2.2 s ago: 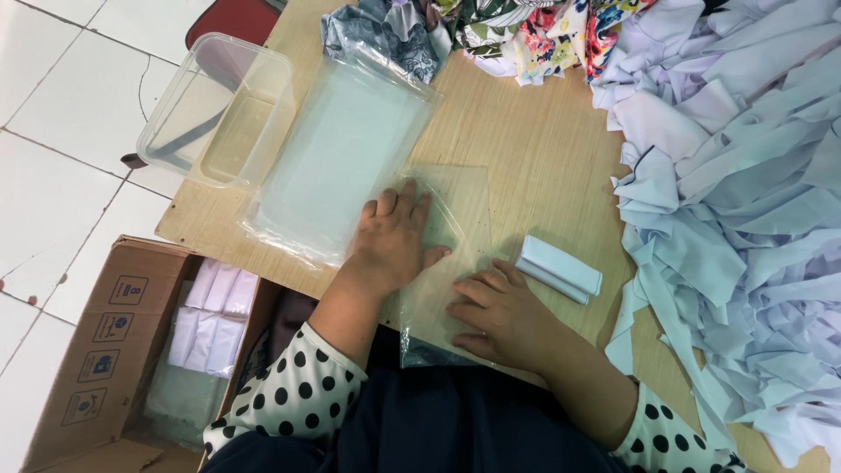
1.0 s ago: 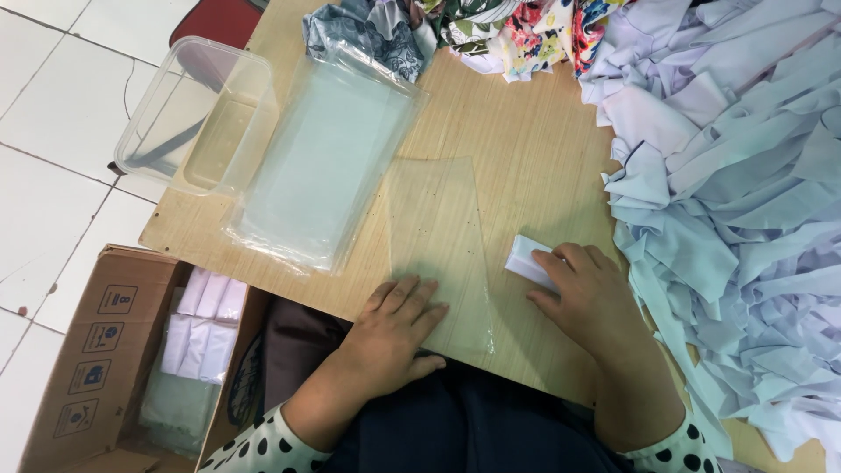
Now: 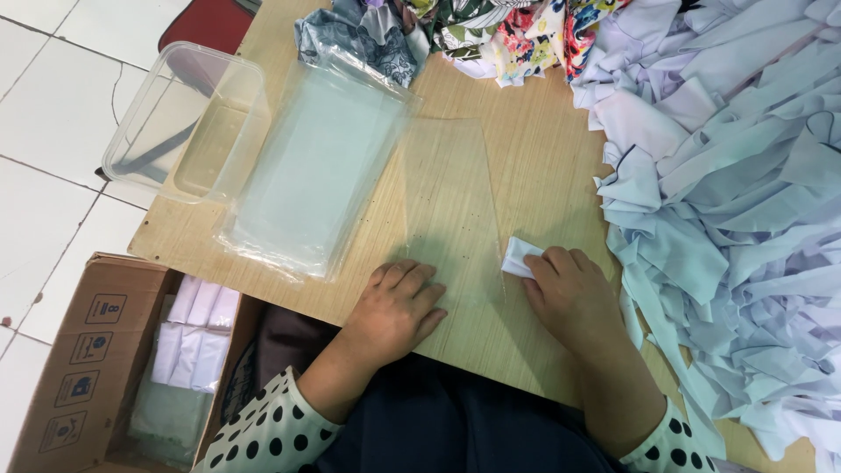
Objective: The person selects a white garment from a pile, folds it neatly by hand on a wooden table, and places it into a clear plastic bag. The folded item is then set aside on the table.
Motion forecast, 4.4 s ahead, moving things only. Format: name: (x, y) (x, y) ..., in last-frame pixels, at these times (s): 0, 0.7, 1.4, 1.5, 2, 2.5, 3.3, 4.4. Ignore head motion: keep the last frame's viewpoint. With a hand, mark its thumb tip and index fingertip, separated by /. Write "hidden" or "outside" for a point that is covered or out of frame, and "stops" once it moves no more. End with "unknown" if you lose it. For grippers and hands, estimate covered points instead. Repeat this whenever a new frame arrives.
folded white garment: (536, 263) (534, 261) (534, 263) (535, 263) (534, 264) (534, 262) (539, 252) (550, 252)
clear plastic bag: (452, 213) (453, 214) (451, 216) (452, 215) (452, 215) (451, 216) (456, 219) (476, 227)
left hand: (440, 311)/(441, 289) (440, 314)/(439, 291) (439, 308)/(438, 291) (440, 308)/(438, 291) (439, 308)/(436, 293) (437, 306)/(433, 297) (433, 295)/(431, 288) (430, 302)/(432, 298)
right hand: (527, 279)/(531, 264) (526, 277)/(529, 263) (525, 277)/(530, 264) (524, 277)/(529, 264) (525, 278)/(530, 266) (530, 273)/(531, 263) (543, 261)/(547, 252) (557, 260)/(562, 248)

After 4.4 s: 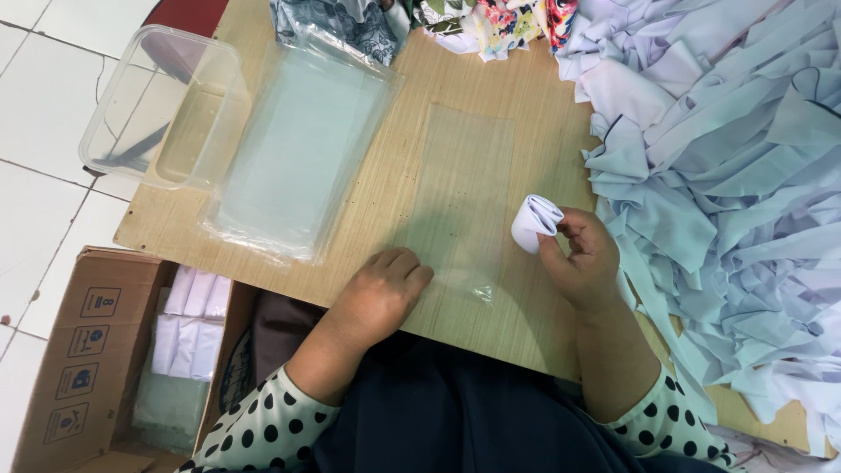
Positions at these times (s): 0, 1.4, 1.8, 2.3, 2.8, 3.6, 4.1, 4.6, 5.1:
folded white garment: (536, 223) (460, 321) (477, 289) (477, 281) (477, 271) (465, 260) (466, 259) (467, 257) (467, 251)
clear plastic bag: (464, 204) (450, 191) (448, 190) (448, 189) (457, 185) (458, 176) stops
left hand: (420, 280)/(422, 276) (446, 263)/(435, 274) (442, 276)/(438, 274) (439, 278)/(437, 275) (440, 278)/(436, 279) (434, 269)/(432, 270) stops
right hand: (545, 232)/(550, 219) (465, 333)/(461, 336) (478, 307)/(476, 304) (469, 299)/(453, 288) (464, 286)/(453, 275) (466, 268)/(471, 264) (480, 270)/(480, 263) (465, 269)/(466, 261) (478, 264)/(480, 256)

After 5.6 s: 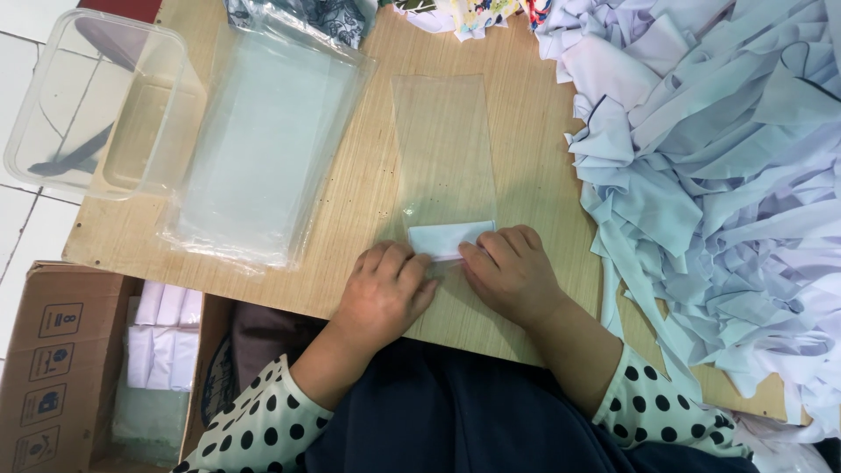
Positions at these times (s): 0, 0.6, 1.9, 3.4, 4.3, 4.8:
folded white garment: (451, 240) (450, 232) (451, 220) (445, 230) (445, 201) (445, 193)
clear plastic bag: (445, 168) (450, 163) (449, 166) (446, 193) stops
left hand: (431, 273)/(426, 259) (421, 252)/(425, 244) (416, 251)/(421, 244) (425, 273)/(426, 257) (422, 268)/(422, 233) (421, 270)/(425, 233)
right hand: (460, 255)/(464, 251) (470, 247)/(473, 248) (484, 247)/(482, 246) (457, 276)/(455, 263) (464, 271)/(457, 240) (452, 283)/(459, 234)

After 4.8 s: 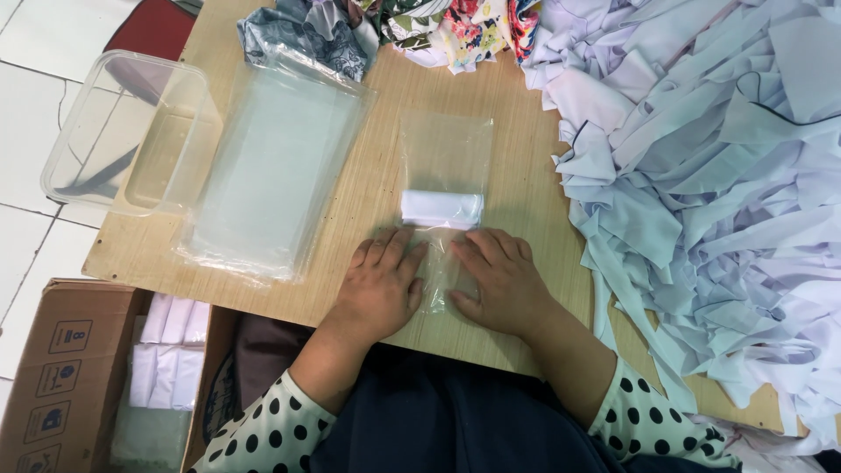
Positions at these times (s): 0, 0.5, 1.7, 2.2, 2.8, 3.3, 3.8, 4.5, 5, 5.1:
folded white garment: (442, 210) (442, 203) (444, 154) (443, 147) (445, 146) (446, 153) (446, 152) (437, 150) (401, 156) (387, 156)
clear plastic bag: (443, 213) (442, 217) (441, 210) (442, 213) (443, 217) (444, 224) (447, 226) (437, 222) (389, 229) (375, 228)
left hand: (420, 283)/(423, 248) (429, 242)/(427, 245) (444, 252)/(439, 202) (442, 253)/(437, 204) (444, 257)/(431, 186) (448, 248)/(427, 185) (444, 343)/(428, 273) (429, 354)/(412, 288) (384, 353)/(359, 306) (372, 351)/(348, 307)
right hand: (449, 295)/(455, 249) (459, 246)/(459, 232) (451, 245)/(456, 202) (444, 231)/(460, 193) (443, 239)/(457, 194) (455, 232)/(467, 187) (427, 201)/(420, 164) (460, 177)/(457, 154) (431, 198)/(432, 175) (420, 200)/(419, 176)

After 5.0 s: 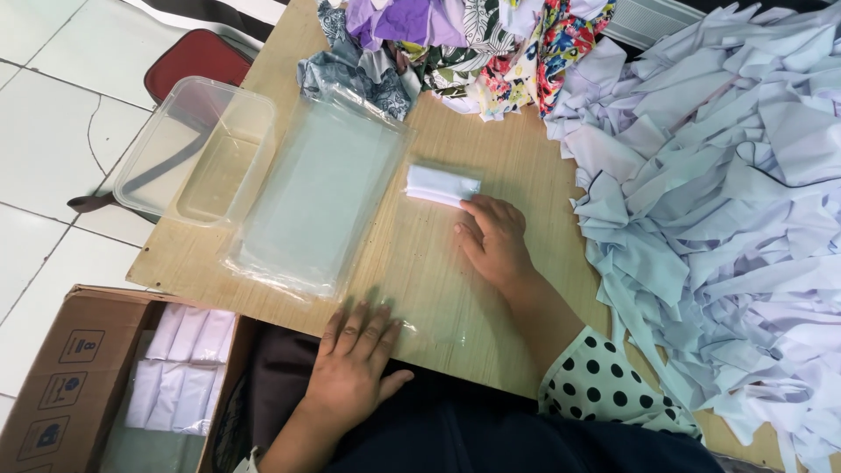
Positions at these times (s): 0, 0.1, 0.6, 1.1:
folded white garment: (443, 187) (431, 185) (422, 186) (434, 184)
clear plastic bag: (428, 252) (416, 251) (403, 252) (413, 246)
left hand: (416, 372)/(396, 324) (405, 369)/(385, 324) (386, 365)/(365, 321) (499, 366)/(501, 318)
right hand: (462, 227)/(463, 206) (452, 228)/(452, 206) (446, 236)/(445, 213) (489, 271)/(486, 255)

